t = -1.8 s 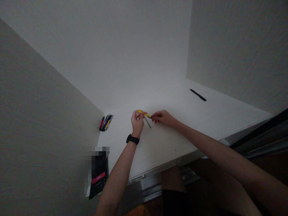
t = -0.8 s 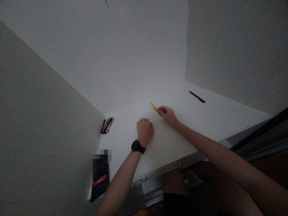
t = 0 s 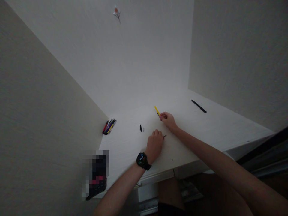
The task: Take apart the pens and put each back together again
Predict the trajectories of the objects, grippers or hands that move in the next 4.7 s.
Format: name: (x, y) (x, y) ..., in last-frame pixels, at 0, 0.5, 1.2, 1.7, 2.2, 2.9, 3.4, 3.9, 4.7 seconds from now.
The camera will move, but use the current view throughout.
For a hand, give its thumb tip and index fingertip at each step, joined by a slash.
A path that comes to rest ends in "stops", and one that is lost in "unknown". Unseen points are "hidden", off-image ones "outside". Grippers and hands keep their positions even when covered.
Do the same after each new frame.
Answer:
yellow pen barrel: (158, 113) (156, 112) (155, 116) (152, 121) (150, 123) (154, 117) (157, 114) stops
thin dark ink refill: (164, 136) (154, 119) (137, 119) (132, 121) (138, 121) (148, 111) (153, 106) (154, 106) (153, 108)
left hand: (162, 136)/(161, 136) (152, 121)/(155, 120) (138, 118)/(140, 119) (131, 119)/(133, 119) (141, 120)/(144, 118) (138, 121)/(140, 122) (147, 128)/(145, 129) (146, 129)/(145, 126) (146, 128)/(151, 126)
right hand: (159, 115)/(160, 116) (158, 116)/(157, 116) (156, 118)/(155, 119) (155, 122)/(152, 122) (152, 124)/(150, 124) (154, 118)/(153, 120) (157, 115)/(155, 116) (158, 114)/(156, 116) (158, 117)/(157, 118)

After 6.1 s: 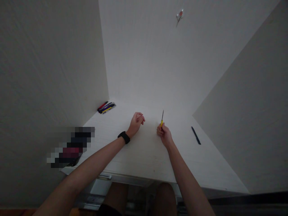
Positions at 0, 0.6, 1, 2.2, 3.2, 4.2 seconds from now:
yellow pen barrel: (162, 125) (155, 126) (154, 126) (154, 126) (161, 125) (153, 127)
thin dark ink refill: (163, 116) (148, 121) (148, 121) (148, 122) (159, 118) (148, 123)
black pen tip section: (137, 126) (137, 126) hidden hidden (139, 121) (141, 119)
small metal spring: (142, 116) (140, 117) (143, 118) (145, 119) (159, 114) (145, 121)
left hand: (144, 116)/(142, 115) (141, 114)/(139, 116) (143, 116)/(142, 117) (146, 118)/(145, 118) (138, 121)/(141, 121) (141, 116)/(139, 116)
right hand: (163, 122)/(162, 130) (154, 124)/(156, 132) (154, 124)/(156, 131) (154, 124)/(155, 132) (162, 122)/(159, 127) (153, 125)/(152, 129)

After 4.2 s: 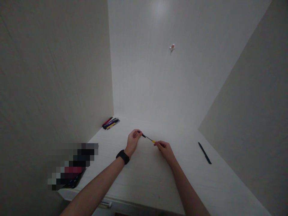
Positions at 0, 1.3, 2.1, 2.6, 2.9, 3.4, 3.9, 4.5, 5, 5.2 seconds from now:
black pen tip section: (143, 135) (142, 134) (143, 134) (149, 139) (149, 139) (149, 138) (150, 140) (148, 139) stops
left hand: (143, 132)/(141, 132) (142, 130)/(140, 131) (142, 131)/(141, 131) (148, 136)/(147, 136) (148, 137)/(148, 136) (149, 137)/(150, 137) (149, 137)/(150, 138) (148, 137)/(149, 138) stops

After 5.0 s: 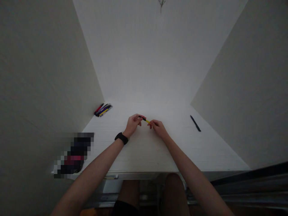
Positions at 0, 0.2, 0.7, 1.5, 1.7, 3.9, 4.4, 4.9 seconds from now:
yellow pen barrel: (149, 122) (149, 122) (149, 122) (150, 123) (150, 123) (202, 119) (204, 127) (204, 127)
black pen tip section: (144, 119) (143, 119) (144, 119) (144, 119) (144, 119) (198, 115) (199, 120) (199, 120)
left hand: (143, 117)/(144, 118) (143, 117)/(144, 117) (143, 118)/(144, 118) (143, 118)/(145, 118) (143, 118)/(146, 118) (140, 116)/(141, 124) (138, 115)/(137, 118) (108, 111)/(106, 109)
right hand: (149, 122)/(148, 125) (148, 124)/(151, 124) (149, 122)/(150, 125) (148, 124)/(152, 125) (150, 122)/(151, 125) (201, 119)/(202, 121) (174, 119)/(177, 122) (160, 122)/(162, 125)

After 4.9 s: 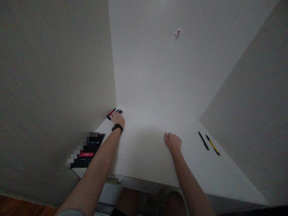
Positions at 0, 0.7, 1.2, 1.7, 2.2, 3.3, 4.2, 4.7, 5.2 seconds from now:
translucent gray pen: hidden (152, 126) (156, 128) (153, 131) (154, 130) (156, 131) (160, 131) stops
left hand: (119, 116)/(118, 114) (148, 127)/(151, 127) (151, 123)/(154, 122) (151, 124)/(152, 128) (152, 125)/(154, 124) (152, 126)/(151, 126) (145, 124)/(145, 127) (146, 125)/(144, 123) (146, 122)/(147, 124)
right hand: (166, 133)/(168, 137) (160, 131)/(160, 132) (156, 130)/(151, 132) (154, 133)/(151, 137) (155, 131)/(153, 134) (155, 133)/(156, 134) (157, 129)/(157, 136) stops

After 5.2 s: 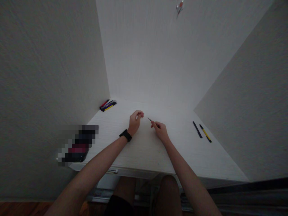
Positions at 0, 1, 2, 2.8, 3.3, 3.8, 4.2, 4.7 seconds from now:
translucent gray pen: (155, 123) (154, 123) (160, 123) (155, 124) (161, 122) (162, 123) (162, 123) (160, 125)
thin dark ink refill: (150, 120) (149, 121) hidden (133, 122) hidden hidden hidden hidden
left hand: (142, 113)/(143, 115) (150, 119)/(152, 120) (134, 118)/(133, 120) (152, 123)/(153, 122) (148, 118)/(147, 114) (141, 114)/(140, 116) (140, 114)/(139, 116) (148, 123)/(150, 123)
right hand: (152, 121)/(152, 128) (151, 121)/(153, 128) (157, 118)/(156, 123) (153, 124)/(152, 123) (159, 120)/(157, 122) (160, 120)/(158, 121) (160, 120)/(158, 121) (158, 124)/(158, 123)

